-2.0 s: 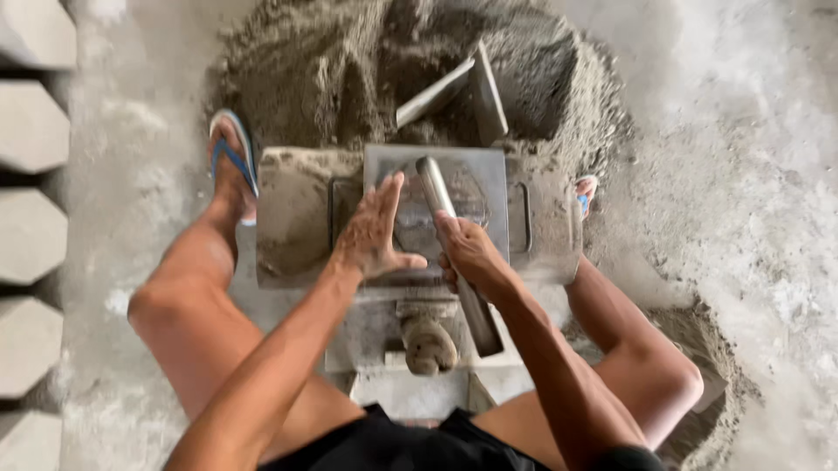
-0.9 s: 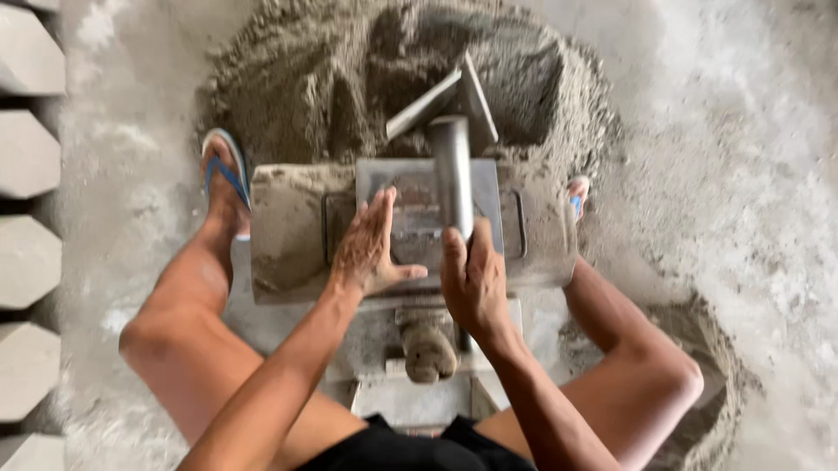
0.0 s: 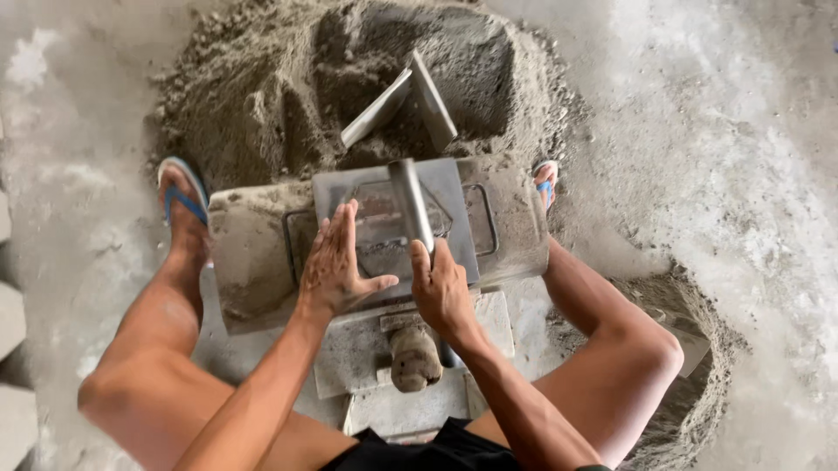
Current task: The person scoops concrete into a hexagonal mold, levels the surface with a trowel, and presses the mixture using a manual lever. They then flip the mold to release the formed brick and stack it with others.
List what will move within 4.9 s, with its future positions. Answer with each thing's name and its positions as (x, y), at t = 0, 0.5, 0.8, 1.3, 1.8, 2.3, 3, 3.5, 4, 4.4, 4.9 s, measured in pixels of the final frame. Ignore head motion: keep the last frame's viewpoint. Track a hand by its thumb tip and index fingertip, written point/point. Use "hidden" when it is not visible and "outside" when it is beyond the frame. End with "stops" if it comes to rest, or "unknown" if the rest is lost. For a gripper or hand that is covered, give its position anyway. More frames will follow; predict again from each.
steel pipe: (423, 251) (466, 188) (426, 251) (422, 275) (451, 268) (543, 205) (544, 221) stops
square steel mold with hexagonal cavity and handles: (395, 233) (395, 233) (395, 233) (395, 233) (395, 233) (395, 233) (395, 233) (400, 241) (408, 264) (437, 386) (420, 336)
hexagonal metal press lid with bar handle: (388, 235) (388, 235) (388, 235) (388, 235) (388, 235) (388, 235) (388, 235) (402, 243) (408, 268) (437, 393) (420, 375)
left hand: (401, 290)/(354, 212) (390, 293)/(353, 203) (390, 293)/(355, 204) (394, 293)/(357, 206) (404, 278)/(369, 195) (522, 212)/(532, 204) (304, 208)/(288, 211) (299, 221)/(309, 238) (303, 251)/(309, 271) (330, 359)/(338, 377) (338, 328)/(344, 338)
right hand: (410, 246)/(419, 273) (443, 230)/(445, 218) (417, 239)/(417, 269) (417, 257)/(418, 282) (449, 250)/(444, 278) (540, 229)/(556, 229) (491, 202)/(491, 186) (475, 195)/(473, 195) (483, 226)/(482, 225) (516, 324)/(511, 322) (483, 307)/(481, 308)

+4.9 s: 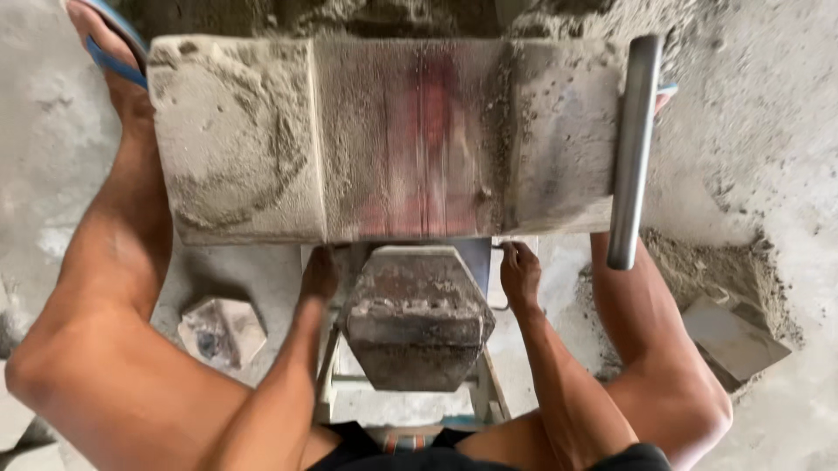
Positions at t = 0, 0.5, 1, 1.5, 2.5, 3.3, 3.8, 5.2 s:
hexagonal metal press lid with bar handle: (418, 318) (423, 323) (424, 345) (414, 341) (414, 341) (404, 339) (311, 257) (206, 150)
fresh hexagonal concrete brick: hidden hidden hidden hidden hidden hidden (358, 413) (429, 324)
left hand: (326, 250)/(335, 261) (363, 287)/(388, 284) (359, 323)/(375, 293) (343, 298)/(365, 278) (350, 221)/(377, 232) (396, 392)/(397, 346) (300, 318)/(277, 261) (341, 287)/(388, 278)
right hand: (510, 253)/(506, 253) (512, 274)/(472, 276) (512, 299)/(469, 296) (513, 288)/(474, 286) (481, 159)/(488, 125) (422, 393)/(418, 353) (305, 313)/(296, 269) (509, 285)/(479, 283)

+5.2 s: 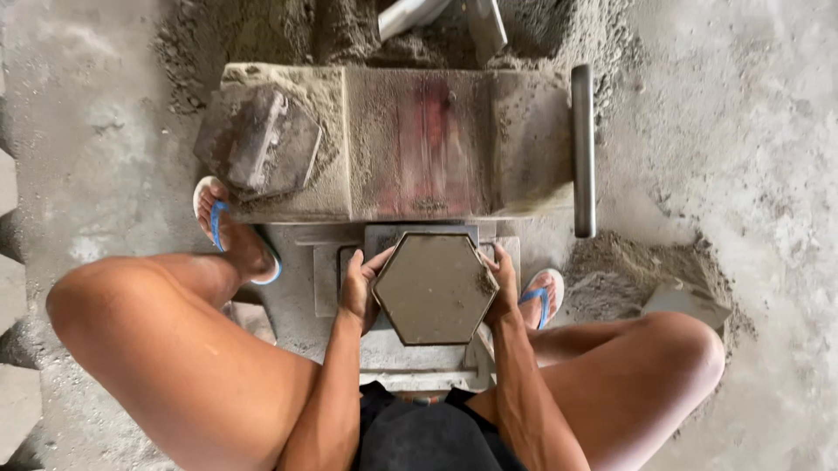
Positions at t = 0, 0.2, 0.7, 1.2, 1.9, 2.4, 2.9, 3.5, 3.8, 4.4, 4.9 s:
fresh hexagonal concrete brick: (433, 288) (429, 283) (430, 182) hidden hidden hidden hidden hidden hidden outside outside
left hand: (361, 255)/(398, 251) (354, 252)/(393, 250) (312, 140)/(363, 136) unknown
right hand: (498, 252)/(473, 257) (497, 249)/(470, 254) (511, 155)/(474, 165) unknown

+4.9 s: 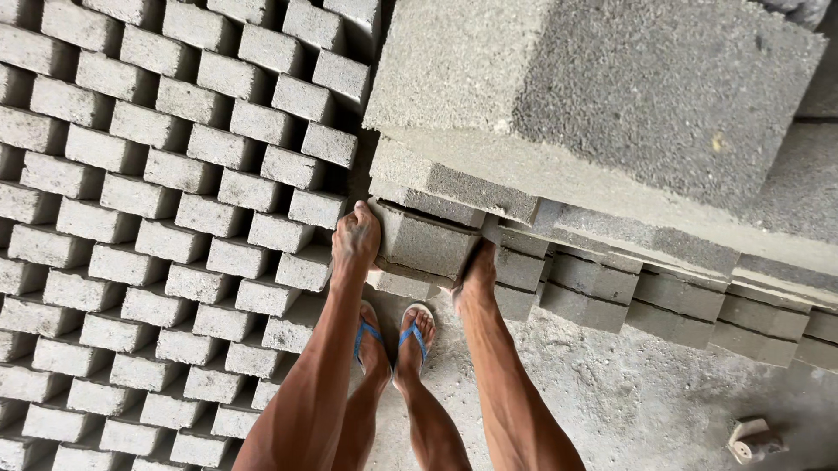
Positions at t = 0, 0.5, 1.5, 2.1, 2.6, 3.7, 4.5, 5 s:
fresh hexagonal concrete brick: (424, 245) (423, 244) (431, 261) hidden hidden hidden hidden hidden
black hexagonal base plate: hidden hidden (429, 424) outside outside outside outside outside
left hand: (356, 211)/(379, 237) (358, 212)/(378, 238) (330, 393)/(359, 366) outside outside outside outside outside
right hand: (490, 249)/(479, 257) (492, 245)/(481, 257) (510, 427)/(488, 405) outside outside outside outside outside

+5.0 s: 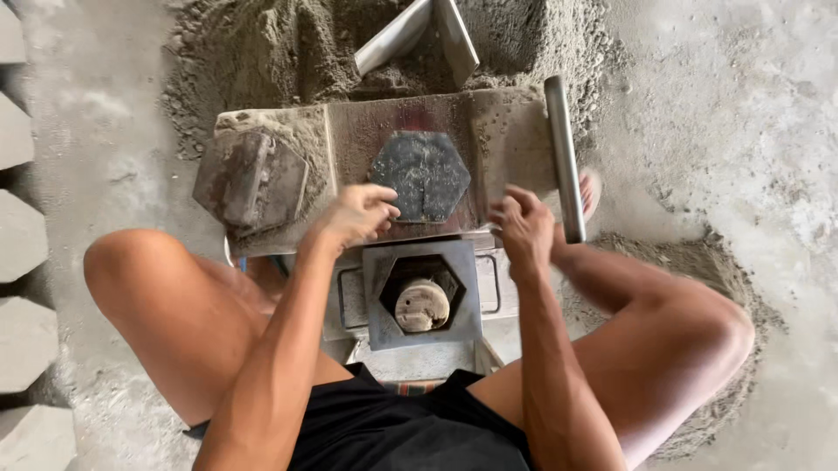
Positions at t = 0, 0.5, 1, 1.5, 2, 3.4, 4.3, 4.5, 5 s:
steel pipe: (564, 160) (564, 160) (564, 160) (564, 160) (564, 160) (564, 160) (573, 180) (566, 262) (505, 321)
square steel mold with hexagonal cavity and handles: (420, 293) (420, 293) (439, 298) (421, 153) (402, 150) (415, 141) stops
left hand: (385, 207)/(395, 204) (340, 283)/(335, 293) (336, 295)/(329, 298) (311, 150)/(305, 142) (287, 131)/(289, 121) (420, 308)/(405, 306) (449, 330)/(442, 293) (448, 332)/(440, 294) (457, 326)/(447, 291)
right hand: (509, 197)/(504, 193) (504, 276)/(509, 270) (544, 247)/(531, 267) (528, 124)/(517, 135) (508, 110)/(501, 112) (483, 305)/(484, 296) (565, 196)/(571, 213) (555, 277)/(556, 294) (497, 300)/(501, 309)

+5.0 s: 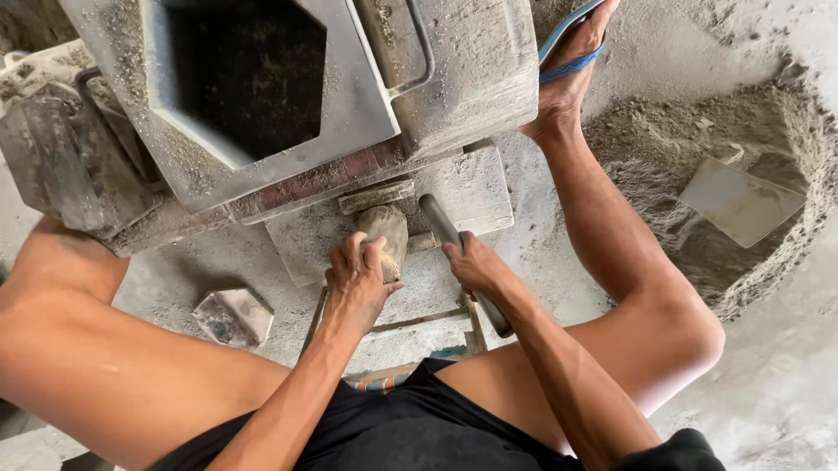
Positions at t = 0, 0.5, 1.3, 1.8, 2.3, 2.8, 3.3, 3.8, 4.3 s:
steel pipe: (465, 264) (443, 267) (452, 265) (447, 274) (453, 285) (449, 273) (445, 281) (465, 317) (416, 67)
left hand: (400, 288)/(379, 251) (396, 291)/(379, 251) (394, 295)/(373, 251) (389, 297)/(369, 253) (386, 307)/(373, 264) (380, 296)/(368, 256) (377, 300)/(364, 263) (373, 296)/(348, 248) (326, 94)/(333, 80)
right hand: (446, 249)/(459, 251) (421, 259)/(430, 242) (436, 245)/(444, 239) (420, 258)/(433, 268) (441, 263)/(441, 280) (432, 254)/(434, 268) (420, 263)/(426, 279) (424, 324)/(436, 331) (431, 108)/(445, 88)

